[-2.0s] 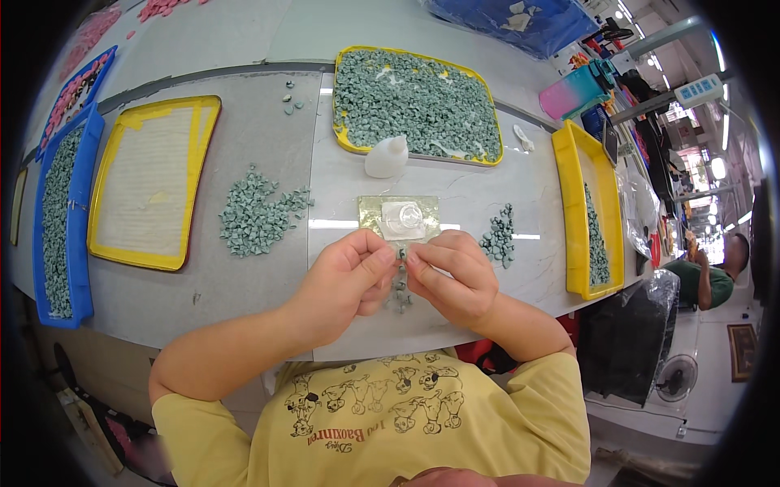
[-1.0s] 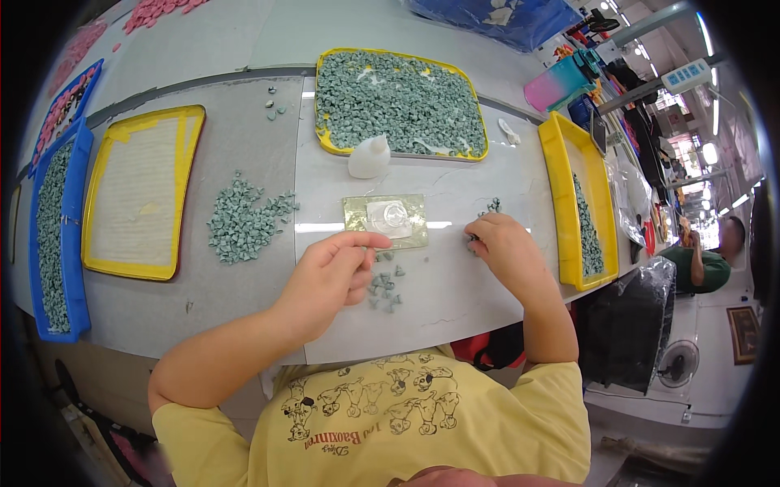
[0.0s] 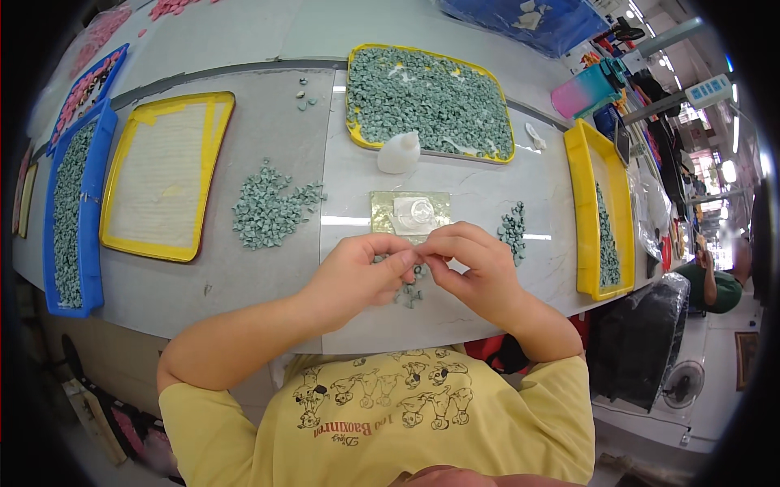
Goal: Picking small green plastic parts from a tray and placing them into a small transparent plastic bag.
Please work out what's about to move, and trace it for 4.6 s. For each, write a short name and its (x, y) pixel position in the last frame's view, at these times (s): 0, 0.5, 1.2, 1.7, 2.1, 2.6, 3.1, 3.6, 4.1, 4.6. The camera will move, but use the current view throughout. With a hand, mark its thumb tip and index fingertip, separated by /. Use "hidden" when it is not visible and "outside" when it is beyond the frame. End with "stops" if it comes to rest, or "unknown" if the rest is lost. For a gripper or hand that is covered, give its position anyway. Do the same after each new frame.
handful of small green plastic parts: (379, 258) (384, 250) (391, 240) (406, 240) (411, 240) (404, 233) (386, 229) (393, 239) (395, 247) hidden
small green plastic part: hidden hidden (430, 243) (446, 236) (447, 237) hidden hidden hidden hidden hidden
small green plastic part: hidden hidden hidden hidden hidden hidden hidden (456, 240) (441, 247) (425, 254)
left hand: (409, 255)/(419, 260) (390, 217)/(400, 226) (416, 235)/(423, 236) (434, 244)/(435, 234) (438, 244)/(438, 233) (429, 232)/(426, 230) (408, 222)/(420, 225) (419, 232)/(427, 239) (426, 242)/(432, 244) (419, 253)/(420, 254)
right hand: (432, 258)/(424, 246) (436, 257)/(428, 246) (443, 248)/(439, 236) (453, 243)/(453, 228) (452, 247)/(454, 227) (456, 238)/(449, 224) (437, 270)/(433, 259) (458, 254)/(459, 238) (445, 252)/(444, 240) (436, 261)/(433, 250)

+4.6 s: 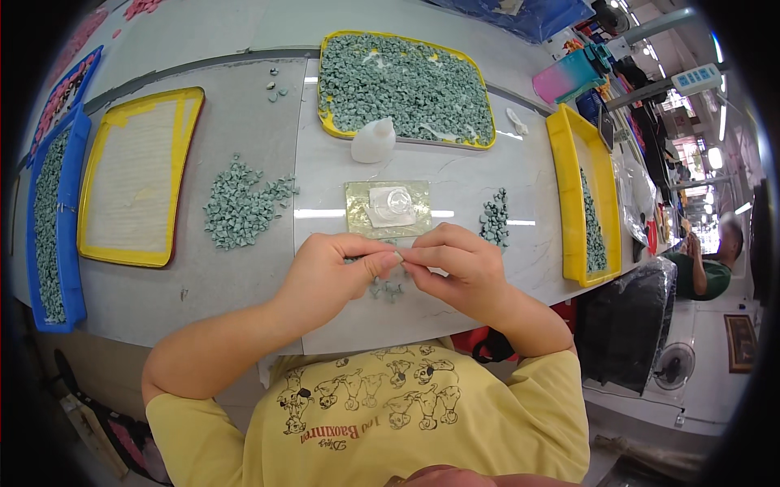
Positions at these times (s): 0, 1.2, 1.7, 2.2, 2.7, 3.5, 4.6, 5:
small green plastic part: (400, 258) (396, 203) (397, 219) (353, 230) hidden hidden hidden hidden
left hand: (392, 258)/(394, 258) (367, 238)/(376, 233) (350, 227)/(353, 256) (346, 228)/(346, 262) (362, 230)/(358, 264) (276, 189)/(289, 220) (335, 230)/(334, 272) (343, 228)/(339, 268)
right hand: (414, 265)/(409, 254) (414, 220)/(407, 207) (402, 236)/(404, 223) (377, 258)/(368, 251) (429, 215)/(429, 205) (325, 285)/(324, 273) (375, 247)/(371, 247) (373, 249)/(368, 238)

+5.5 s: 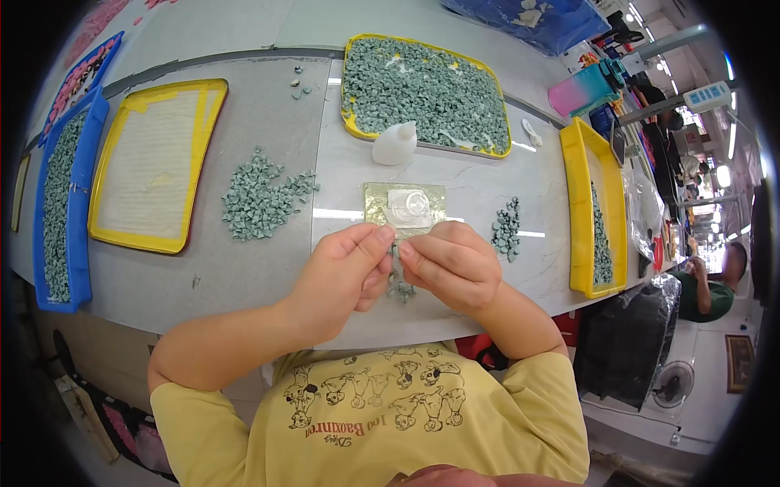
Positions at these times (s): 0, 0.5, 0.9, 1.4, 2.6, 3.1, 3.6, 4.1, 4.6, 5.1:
handful of small green plastic parts: hidden hidden hidden hidden (494, 210) (596, 208) (567, 196) (518, 174) (485, 162) (477, 183)
small green plastic part: (395, 247) (418, 252) hidden hidden hidden hidden hidden hidden hidden hidden
small green plastic part: hidden hidden hidden hidden (552, 190) (613, 215) (562, 194) (541, 169) (516, 168) (516, 180)
left hand: (387, 229)/(380, 265) (411, 242)/(399, 262) (457, 240)/(437, 266) (504, 241)/(506, 238) (500, 194)/(514, 202) (606, 181)/(600, 181) (570, 172)/(568, 176) (521, 152)/(523, 158) (505, 157)/(501, 155) (497, 172)/(493, 178)
right hand: (408, 257)/(405, 247) (423, 263)/(423, 253) (533, 253)/(548, 206) (559, 230)/(563, 212) (555, 200)/(556, 187) (613, 223)/(615, 213) (569, 208)/(568, 199) (548, 187)/(551, 169) (528, 192)/(526, 169) (522, 187)/(518, 182)

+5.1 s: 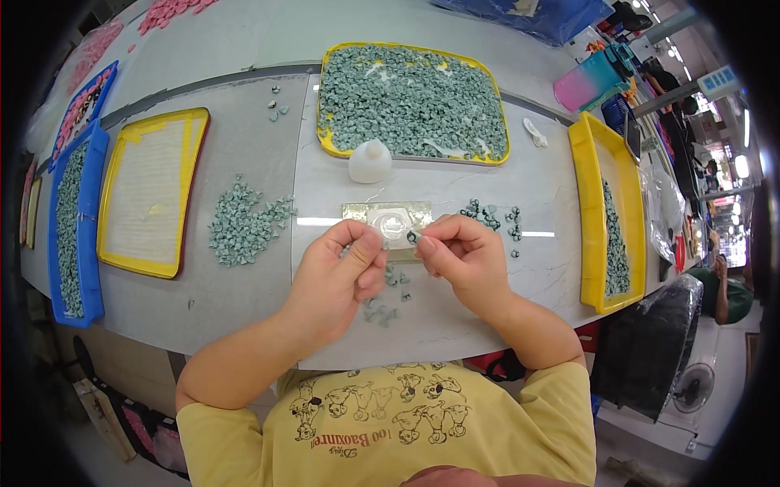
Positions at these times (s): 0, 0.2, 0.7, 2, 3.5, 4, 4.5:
handful of small green plastic parts: (345, 252) hidden hidden hidden hidden (329, 258) hidden
small green plastic part: (413, 237) (411, 247) (397, 260) hidden hidden hidden hidden
small green plastic part: hidden hidden hidden hidden (406, 232) (391, 239) (386, 245)
left hand: (373, 235)/(376, 240) (375, 235)/(378, 255) (383, 246)/(386, 268) (382, 237)/(395, 237) (358, 237)/(372, 236) (355, 241)/(358, 230) (346, 243)/(351, 262)
right hand: (421, 246)/(419, 238) (418, 258)/(419, 248) (411, 275)/(408, 264) (457, 220)/(450, 207) (421, 254)/(415, 236) (413, 260)/(402, 239) (398, 254)/(397, 245)

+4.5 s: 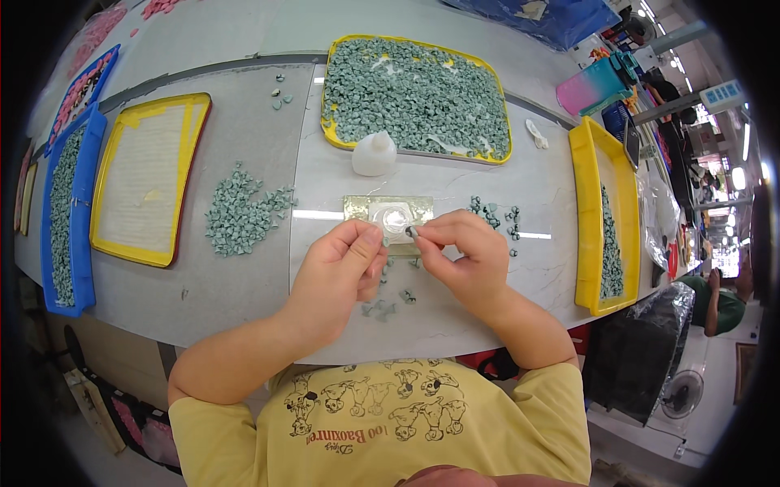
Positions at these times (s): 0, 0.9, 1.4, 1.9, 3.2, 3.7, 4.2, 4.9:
handful of small green plastic parts: hidden hidden (360, 264) (380, 275) (355, 246) (333, 239) hidden hidden
small green plastic part: (412, 231) (406, 246) (402, 257) hidden hidden hidden hidden hidden
small green plastic part: hidden hidden hidden hidden (426, 225) (402, 226) (406, 233) (391, 257)
left hand: (372, 227)/(376, 247) (390, 236)/(392, 259) (388, 251)/(388, 267) (410, 264)/(402, 281) (387, 235)/(401, 233) (363, 227)/(364, 225) (361, 236)/(368, 254) (379, 237)/(380, 271)
right hand: (423, 241)/(423, 232) (421, 257)/(422, 248) (411, 265)/(410, 257) (471, 213)/(466, 202) (440, 247)/(437, 228) (428, 251)/(414, 228) (416, 238)/(416, 230) (404, 266)/(404, 260)

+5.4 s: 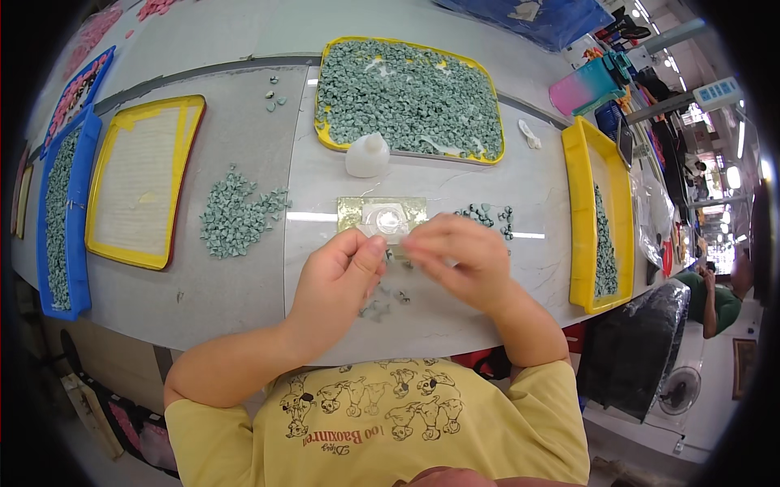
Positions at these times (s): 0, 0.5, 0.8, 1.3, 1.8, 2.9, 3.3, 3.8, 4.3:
small green plastic part: hidden hidden hidden (399, 245) (401, 226) (377, 264) (358, 271) hidden hidden
left hand: (378, 239)/(375, 267) (385, 243)/(398, 255) (391, 247)/(405, 256) (388, 249)/(391, 251) (367, 238)/(381, 236) (349, 229)/(346, 277) (348, 237)/(357, 279) (372, 248)/(360, 289) (374, 241)/(375, 264)
right hand: (415, 253)/(415, 244) (456, 226)/(450, 212) (425, 243)/(414, 227) (413, 254)/(410, 235) (420, 249)/(413, 232) (389, 271)/(387, 261) (376, 284)/(369, 275) (427, 236)/(425, 224) (458, 219)/(453, 205)

